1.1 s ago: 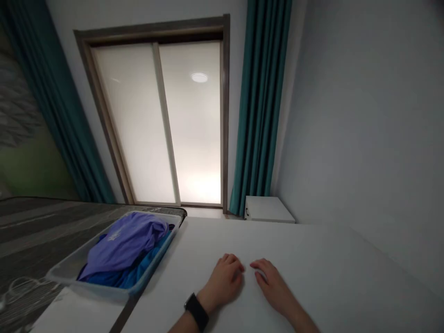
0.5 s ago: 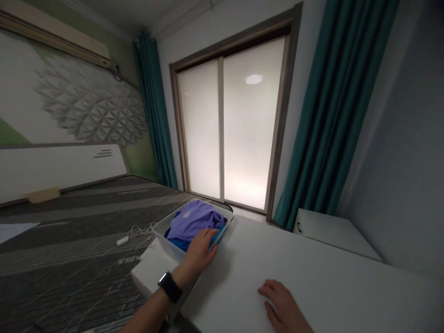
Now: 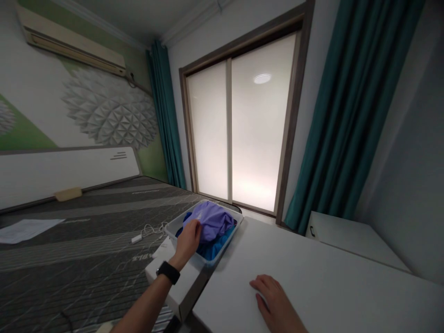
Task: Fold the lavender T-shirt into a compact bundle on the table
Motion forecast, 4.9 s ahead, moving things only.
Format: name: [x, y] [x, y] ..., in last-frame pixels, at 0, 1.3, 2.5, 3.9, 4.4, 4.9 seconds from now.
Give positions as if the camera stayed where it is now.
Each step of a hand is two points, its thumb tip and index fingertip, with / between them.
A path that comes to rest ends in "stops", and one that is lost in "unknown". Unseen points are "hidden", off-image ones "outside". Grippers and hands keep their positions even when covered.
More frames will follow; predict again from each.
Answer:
lavender T-shirt: [210, 221] [346, 250] [318, 307] [320, 295] [314, 285] [325, 276]
left hand: [200, 226]/[201, 229] [303, 222]/[312, 238] unknown
right hand: [260, 297]/[250, 287] [381, 245]/[397, 218] [375, 291]/[363, 289] [401, 311]/[385, 308] outside/[350, 303] [409, 306]/[380, 285]

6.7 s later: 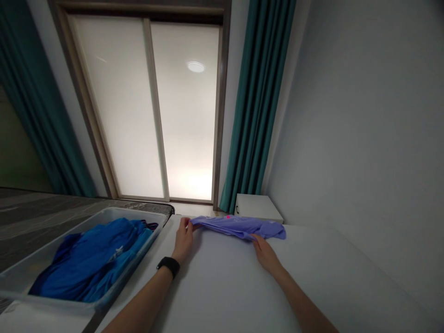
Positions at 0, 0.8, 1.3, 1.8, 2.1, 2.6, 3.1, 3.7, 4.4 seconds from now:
lavender T-shirt: [234, 227] [233, 218] [231, 218] [234, 233] [233, 243] [235, 247] [229, 245] [228, 249] [230, 251]
left hand: [192, 220]/[193, 221] [201, 203]/[203, 202] [195, 205]/[198, 206] [192, 211]/[195, 214] [200, 248]/[202, 238] [191, 217]/[193, 216] [197, 267]/[204, 255] [193, 267]/[194, 271] [191, 284]/[198, 287]
right hand: [253, 239]/[248, 234] [260, 212]/[254, 210] [266, 218]/[261, 220] [274, 235]/[270, 242] [276, 255]/[270, 255] [272, 272]/[264, 267] [268, 272]/[259, 264] [275, 275]/[265, 265] [287, 273]/[277, 271]

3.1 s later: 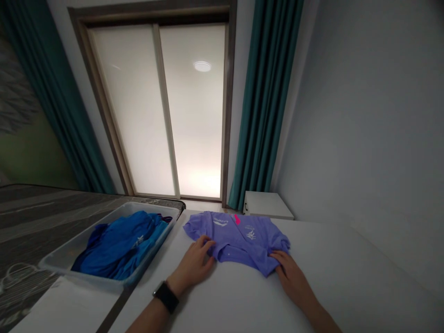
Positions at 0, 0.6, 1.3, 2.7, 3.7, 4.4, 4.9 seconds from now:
lavender T-shirt: [239, 238] [238, 241] [239, 242] [237, 226] [238, 245] [237, 250] [240, 271]
left hand: [209, 256]/[215, 245] [205, 256]/[206, 260] [204, 270]/[210, 274] [213, 222]/[216, 225] [202, 275]/[205, 278] [216, 247]/[217, 235] [215, 280]/[215, 258]
right hand: [277, 264]/[268, 257] [284, 267]/[274, 258] [296, 265]/[286, 264] [273, 233]/[270, 239] [286, 286]/[278, 292] [261, 253]/[259, 240] [275, 286]/[274, 268]

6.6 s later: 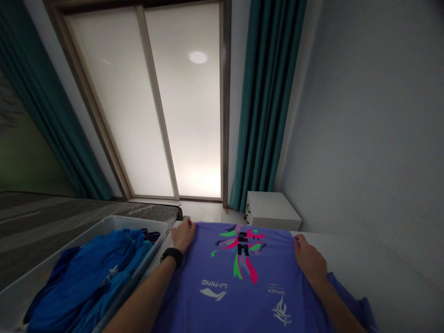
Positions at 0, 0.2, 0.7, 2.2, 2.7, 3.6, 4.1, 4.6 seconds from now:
left hand: [192, 224]/[192, 227] [190, 225]/[189, 227] [189, 244]/[192, 235] [196, 222]/[195, 222] [208, 246]/[208, 233] [199, 235]/[199, 226] [209, 250]/[208, 234] [229, 285]/[232, 260]
right hand: [296, 240]/[295, 240] [297, 240]/[296, 242] [303, 258]/[300, 248] [295, 233]/[298, 238] [279, 255]/[277, 241] [286, 250]/[289, 237] [281, 269]/[279, 251] [269, 290]/[266, 265]

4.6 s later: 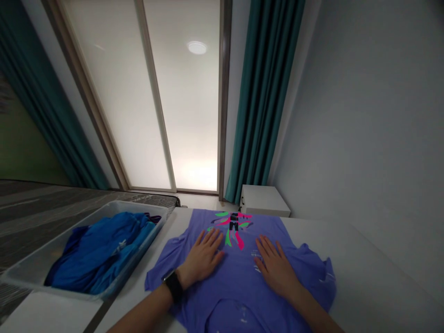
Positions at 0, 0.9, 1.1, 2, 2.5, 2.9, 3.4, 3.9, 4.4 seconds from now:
lavender T-shirt: [236, 259] [236, 259] [236, 259] [235, 247] [241, 187] [234, 208] [229, 230] [232, 218] [236, 200]
left hand: [222, 256]/[225, 238] [220, 292]/[230, 265] [202, 331]/[216, 289] [183, 259]/[190, 261] [196, 196]/[198, 190] [194, 198]/[195, 203] [182, 223]/[184, 223] [192, 212]/[195, 214] [193, 189]/[196, 194]
right hand: [255, 260]/[254, 243] [258, 298]/[251, 272] outside/[258, 300] [293, 288]/[280, 279] [289, 204]/[281, 194] [279, 208]/[272, 211] [264, 261]/[256, 252] [268, 218]/[264, 211] [281, 200]/[273, 194]

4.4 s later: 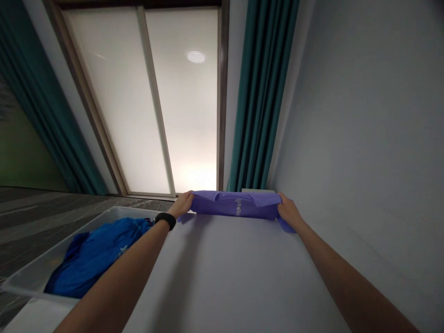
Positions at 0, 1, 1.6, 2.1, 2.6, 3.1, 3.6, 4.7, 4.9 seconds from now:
lavender T-shirt: [236, 204] [236, 257] [236, 266] [236, 278] [236, 279] [238, 286] [237, 287] [242, 283] [242, 283]
left hand: [194, 194]/[197, 199] [175, 278]/[188, 268] [206, 319]/[211, 320] [198, 322]/[217, 299] outside/[231, 300] outside/[234, 300] [220, 326]/[223, 285] [181, 278]/[178, 257] [182, 271]/[182, 250]
right hand: [280, 204]/[272, 199] [311, 302]/[286, 279] [291, 326]/[267, 310] outside/[272, 323] [250, 329]/[246, 291] [254, 322]/[250, 294] [252, 296]/[251, 270] [253, 298]/[253, 271] [260, 283]/[260, 261]

